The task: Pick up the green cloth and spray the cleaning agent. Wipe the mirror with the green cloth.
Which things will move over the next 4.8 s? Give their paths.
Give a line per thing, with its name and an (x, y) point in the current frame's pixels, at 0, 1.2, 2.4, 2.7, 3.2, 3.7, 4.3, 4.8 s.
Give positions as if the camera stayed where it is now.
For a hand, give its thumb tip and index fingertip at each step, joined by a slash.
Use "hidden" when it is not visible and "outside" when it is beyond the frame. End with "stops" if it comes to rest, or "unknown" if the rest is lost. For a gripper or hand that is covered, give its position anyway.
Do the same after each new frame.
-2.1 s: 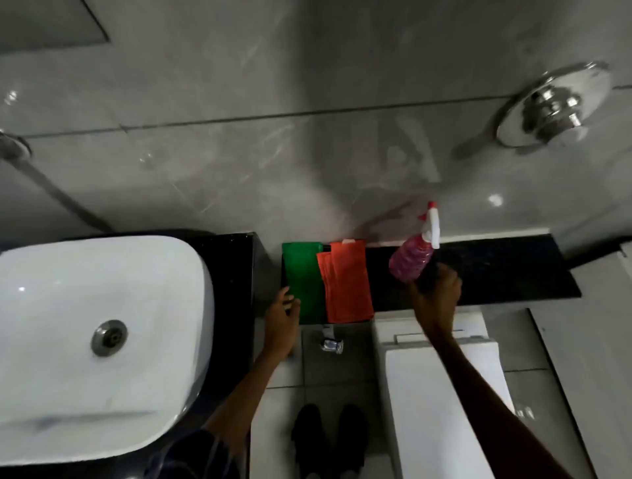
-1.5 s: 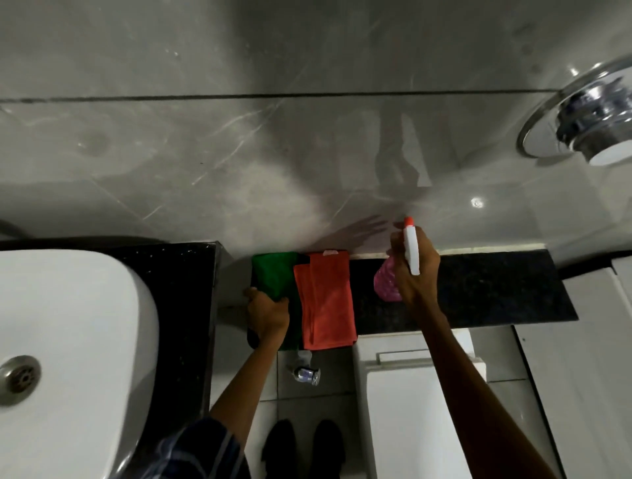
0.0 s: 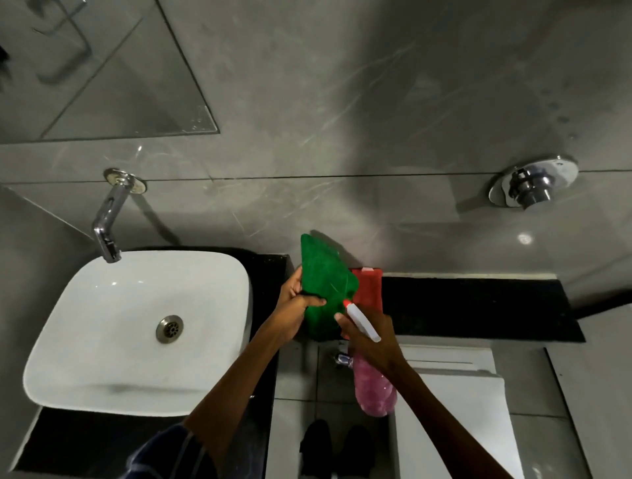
green cloth: (325, 282) (300, 290) outside outside outside hidden outside hidden
pink spray bottle: (371, 367) (431, 291) stops
left hand: (325, 308)/(321, 268) (290, 306)/(291, 257) outside outside outside outside outside outside
right hand: (341, 318)/(347, 322) (301, 260)/(272, 266) outside outside outside unknown

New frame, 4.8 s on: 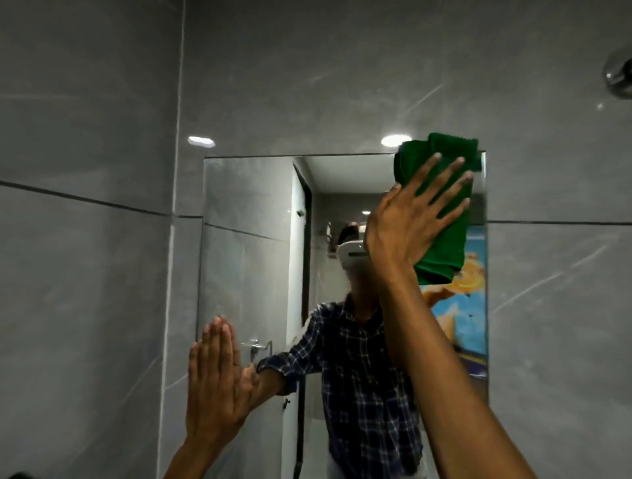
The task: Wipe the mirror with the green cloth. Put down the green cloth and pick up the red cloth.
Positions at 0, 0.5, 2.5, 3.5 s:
green cloth: (436, 207) (247, 260) outside outside
left hand: (242, 363)/(226, 327) (233, 358)/(217, 321) outside outside
right hand: (389, 187)/(432, 161) (217, 287)/(209, 241) outside outside

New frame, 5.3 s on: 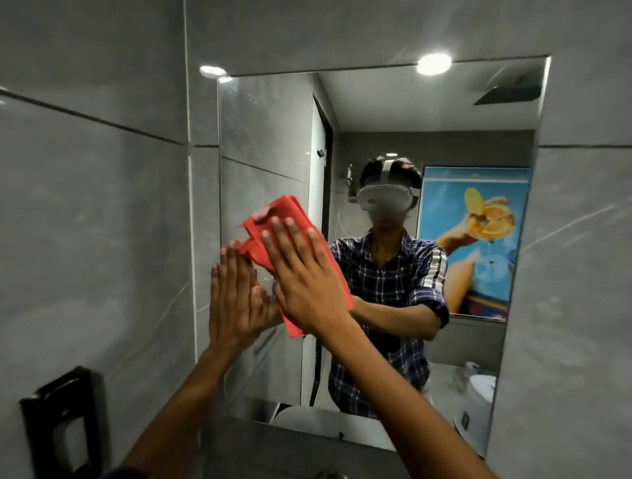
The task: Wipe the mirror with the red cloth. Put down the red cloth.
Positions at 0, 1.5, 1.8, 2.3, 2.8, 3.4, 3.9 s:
red cloth: (294, 263) (472, 117) (284, 128) (347, 243) (358, 384) outside outside
left hand: (258, 288)/(240, 251) (266, 291)/(248, 253) (264, 291)/(248, 254) (252, 291)/(237, 252) (290, 362)/(266, 325) outside outside
right hand: (275, 273)/(274, 228) (448, 114)/(509, 60) (271, 132)/(288, 79) (327, 265)/(314, 213) (349, 397)/(332, 359) outside outside

